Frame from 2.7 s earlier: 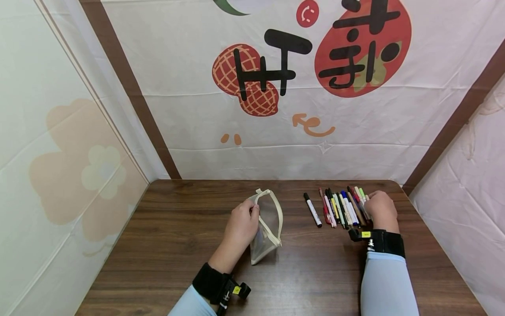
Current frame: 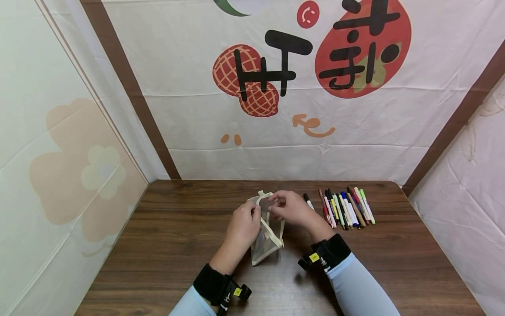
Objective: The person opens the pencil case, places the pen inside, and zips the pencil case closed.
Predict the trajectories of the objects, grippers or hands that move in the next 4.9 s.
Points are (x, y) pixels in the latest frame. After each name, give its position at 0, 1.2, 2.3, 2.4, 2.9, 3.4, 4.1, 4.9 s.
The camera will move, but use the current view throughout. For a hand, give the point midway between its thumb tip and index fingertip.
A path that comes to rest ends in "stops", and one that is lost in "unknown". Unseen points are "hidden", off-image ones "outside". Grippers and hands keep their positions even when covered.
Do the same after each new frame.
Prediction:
white highlighter with green cap: (367, 205) hidden (362, 194) (362, 194) (364, 195) (357, 194) (325, 190) (281, 209)
right hand: (259, 204) (332, 183) (353, 199) (352, 201) (355, 199) (351, 181) (318, 175) (271, 194)

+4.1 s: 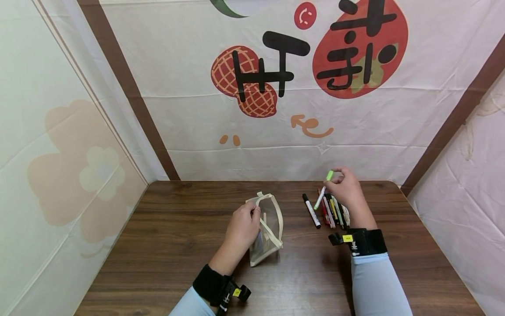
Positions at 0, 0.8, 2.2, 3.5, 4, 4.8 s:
white highlighter with green cap: (324, 190) (279, 210) (267, 219) stops
cream highlighter: (358, 198) (358, 198) (358, 198) (356, 193) (356, 194) (352, 189)
right hand: (317, 176) (270, 195) (293, 186) (350, 197) (348, 198) (343, 179)

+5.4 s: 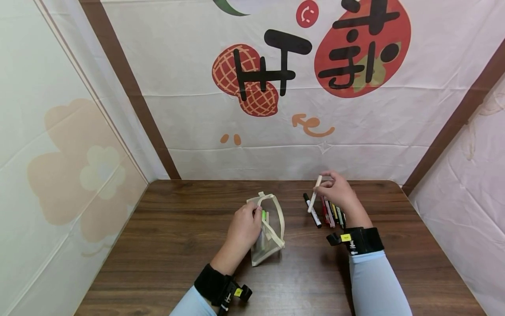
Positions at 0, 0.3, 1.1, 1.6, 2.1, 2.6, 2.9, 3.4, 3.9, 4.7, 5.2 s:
cream highlighter: (315, 194) (299, 200) (264, 217) hidden hidden hidden hidden hidden hidden hidden hidden
right hand: (306, 180) (290, 186) (257, 210) (271, 200) (298, 186) (330, 184) (342, 187) (352, 196) (348, 199) (350, 195) (341, 183)

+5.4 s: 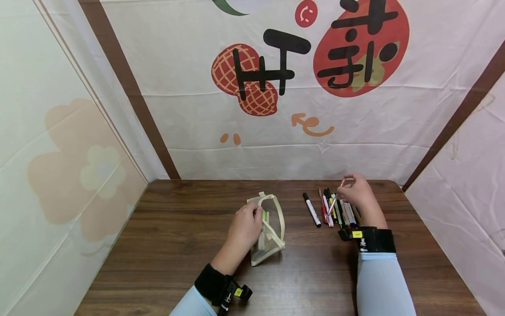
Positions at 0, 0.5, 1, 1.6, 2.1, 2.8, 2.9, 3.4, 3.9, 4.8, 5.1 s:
red and clear pen: (336, 197) (304, 199) (280, 210) (267, 213) hidden hidden hidden hidden hidden hidden hidden
right hand: (330, 182) (296, 184) (272, 197) (258, 210) (257, 211) (298, 186) (305, 184) (339, 188) (347, 195) (343, 201) (343, 199)

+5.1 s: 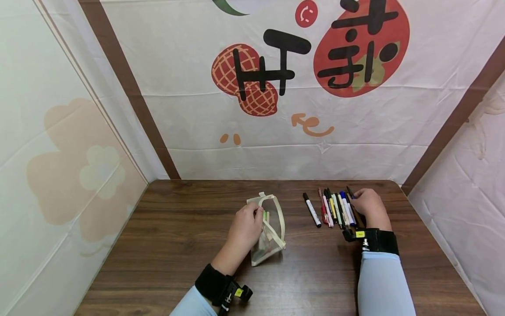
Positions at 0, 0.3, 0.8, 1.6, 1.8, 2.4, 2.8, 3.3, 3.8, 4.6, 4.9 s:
blue pen with black cap: (351, 193) (354, 192) (339, 193) (300, 203) (292, 202) (272, 216) stops
right hand: (343, 199) (344, 188) (333, 181) (293, 186) (284, 189) (263, 205) (258, 211) (274, 199) (299, 185) (334, 186) (342, 190)

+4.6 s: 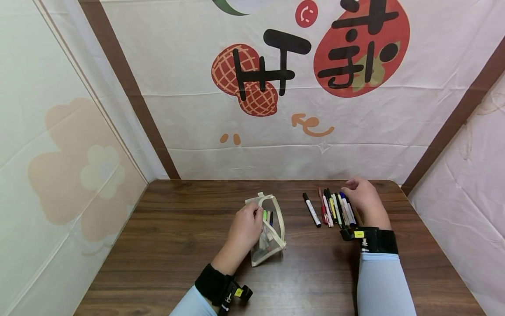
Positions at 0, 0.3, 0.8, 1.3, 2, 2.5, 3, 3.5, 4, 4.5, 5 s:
tan brown pen: (355, 210) (355, 210) (355, 210) (350, 201) (351, 197) (321, 198) (286, 203) (271, 217) stops
right hand: (334, 186) (342, 190) (342, 195) (341, 199) (341, 186) (313, 181) (281, 189) (263, 203) (263, 207) (283, 193) (303, 185)

